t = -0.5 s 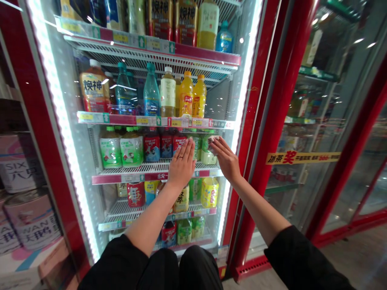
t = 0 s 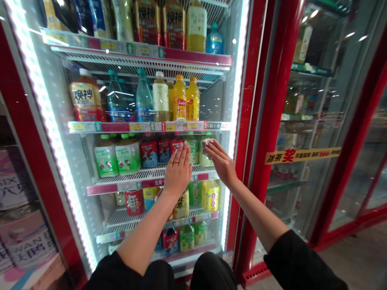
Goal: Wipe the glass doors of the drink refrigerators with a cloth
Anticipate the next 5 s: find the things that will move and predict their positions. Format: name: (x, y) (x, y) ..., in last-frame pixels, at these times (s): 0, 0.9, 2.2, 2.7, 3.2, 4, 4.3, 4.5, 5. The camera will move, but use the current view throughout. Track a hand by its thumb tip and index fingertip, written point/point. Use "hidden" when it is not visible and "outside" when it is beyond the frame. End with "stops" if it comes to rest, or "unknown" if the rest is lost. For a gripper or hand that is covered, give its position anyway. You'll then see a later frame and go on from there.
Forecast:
small white cloth: (207, 146) (231, 128) (238, 134) (228, 142) (232, 148) (237, 147) (216, 141) (220, 151) (202, 147)
left hand: (190, 163)/(189, 146) (209, 155)/(210, 136) (210, 158)/(211, 140) (209, 158)/(211, 140) (209, 159)/(211, 141) (200, 168)/(206, 149) (188, 168)/(192, 149) (186, 170)/(190, 151) (186, 170)/(189, 153)
right hand: (213, 155)/(202, 146) (233, 135)/(228, 123) (239, 141)/(234, 130) (232, 149)/(226, 138) (234, 155)/(229, 144) (238, 154)/(233, 142) (219, 154)/(211, 142) (222, 160)/(214, 151) (205, 157)/(196, 145)

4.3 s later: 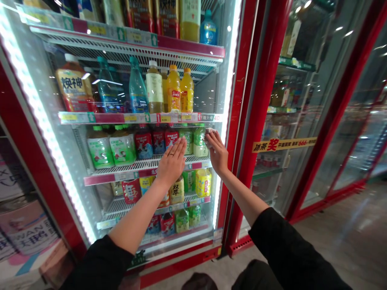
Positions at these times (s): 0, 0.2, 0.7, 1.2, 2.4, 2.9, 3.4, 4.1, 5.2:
small white cloth: (209, 133) (212, 142) (196, 139) (217, 130) (196, 139) (191, 138) (182, 134) (197, 135) (184, 138)
left hand: (183, 158)/(186, 140) (181, 160)/(185, 142) (181, 160)/(184, 144) (183, 160)/(183, 144) (190, 150)/(197, 138) (188, 151)/(196, 138) (183, 145)/(192, 130) (193, 145)/(207, 134) (180, 148)/(194, 140)
right hand: (212, 145)/(205, 134) (214, 150)/(207, 142) (199, 147)/(191, 137) (217, 135)/(215, 122) (197, 144)/(199, 137) (202, 155)/(203, 138) (194, 158)/(197, 141) stops

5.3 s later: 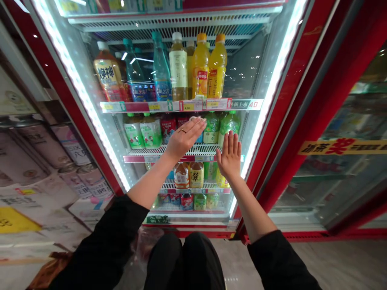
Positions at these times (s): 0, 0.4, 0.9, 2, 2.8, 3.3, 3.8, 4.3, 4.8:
small white cloth: (197, 122) (198, 133) (190, 130) (167, 128) (130, 130) (106, 122) (106, 122) (106, 121) (97, 130)
left hand: (194, 135)/(209, 125) (194, 141)/(207, 134) (189, 142)/(199, 132) (164, 139)/(170, 128) (139, 140)/(132, 127) (119, 133)/(107, 118) (111, 133)/(105, 119) (110, 135)/(109, 121) (104, 139)/(101, 124)
right hand: (215, 149)/(223, 133) (199, 150)/(211, 132) (198, 150)/(208, 135) (178, 146)/(182, 127) (156, 150)/(155, 131) (151, 148)/(148, 130) (136, 147)/(133, 128) (138, 145)/(131, 128) (136, 146)/(130, 129)

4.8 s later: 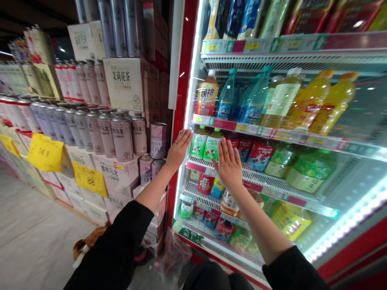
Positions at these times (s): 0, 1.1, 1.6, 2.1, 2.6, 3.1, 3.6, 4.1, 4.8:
small white cloth: (186, 135) (188, 140) (195, 138) (210, 140) (210, 148) (228, 148) (236, 160) (235, 164) (247, 166)
left hand: (187, 143)/(194, 131) (188, 149)/(195, 137) (193, 148)/(201, 135) (206, 151)/(217, 140) (206, 158)/(218, 146) (224, 156)/(236, 143) (232, 170)/(247, 162) (231, 174)/(246, 166) (240, 174)/(262, 170)
right hand: (213, 158)/(220, 142) (214, 159)/(219, 142) (212, 158)/(219, 142) (232, 178)/(230, 161) (235, 181)/(236, 163) (243, 184)/(239, 166) (243, 185)/(250, 171) (244, 185)/(251, 170) (259, 189)/(263, 170)

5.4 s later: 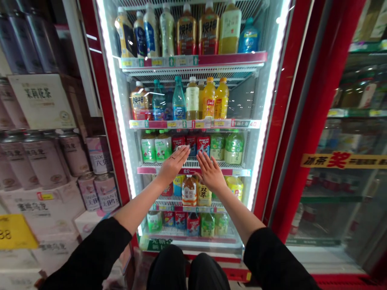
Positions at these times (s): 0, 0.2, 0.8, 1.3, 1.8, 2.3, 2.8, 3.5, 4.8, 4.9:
small white cloth: (183, 150) (180, 140) (177, 144) (186, 147) (192, 147) (192, 135) (207, 141) (209, 146) (224, 154) (231, 153)
left hand: (180, 160)/(191, 151) (177, 149)/(186, 138) (178, 154)/(183, 141) (183, 154)/(189, 141) (189, 153)/(199, 143) (188, 144)/(198, 131) (202, 149)/(214, 137) (206, 153)/(217, 141) (220, 160)/(234, 149) (227, 161)/(241, 151)
right hand: (196, 171)/(196, 156) (196, 171)/(196, 155) (197, 171)/(198, 156) (204, 173)/(204, 159) (210, 174)/(211, 160) (207, 172)/(208, 157) (215, 172)/(218, 156) (221, 173)/(229, 157) (234, 172)/(246, 157) (234, 172)/(246, 157)

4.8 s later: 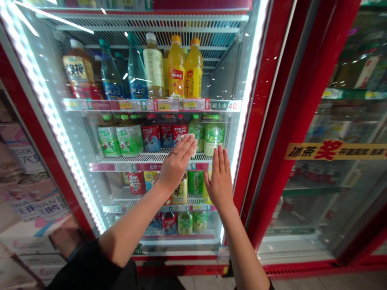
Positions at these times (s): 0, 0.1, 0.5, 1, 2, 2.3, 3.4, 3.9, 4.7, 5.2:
small white cloth: (189, 145) (199, 144) (198, 134) (210, 128) (249, 129) (240, 137) (249, 134) (250, 146) (253, 145) (240, 148)
left hand: (186, 153)/(200, 138) (196, 155)/(211, 141) (192, 144)/(209, 127) (205, 139)/(224, 122) (240, 138)/(262, 127) (235, 148)/(252, 137) (245, 146)/(261, 133) (245, 156)/(263, 144) (247, 153)/(263, 146) (231, 152)/(249, 132)
right hand: (206, 168)/(217, 149) (206, 168)/(217, 150) (212, 166)/(226, 149) (216, 167)/(230, 150) (230, 167)/(243, 149) (233, 168)/(245, 150) (238, 168)/(250, 151) (251, 174)/(259, 155) (243, 179)/(254, 163) (235, 158)/(245, 141)

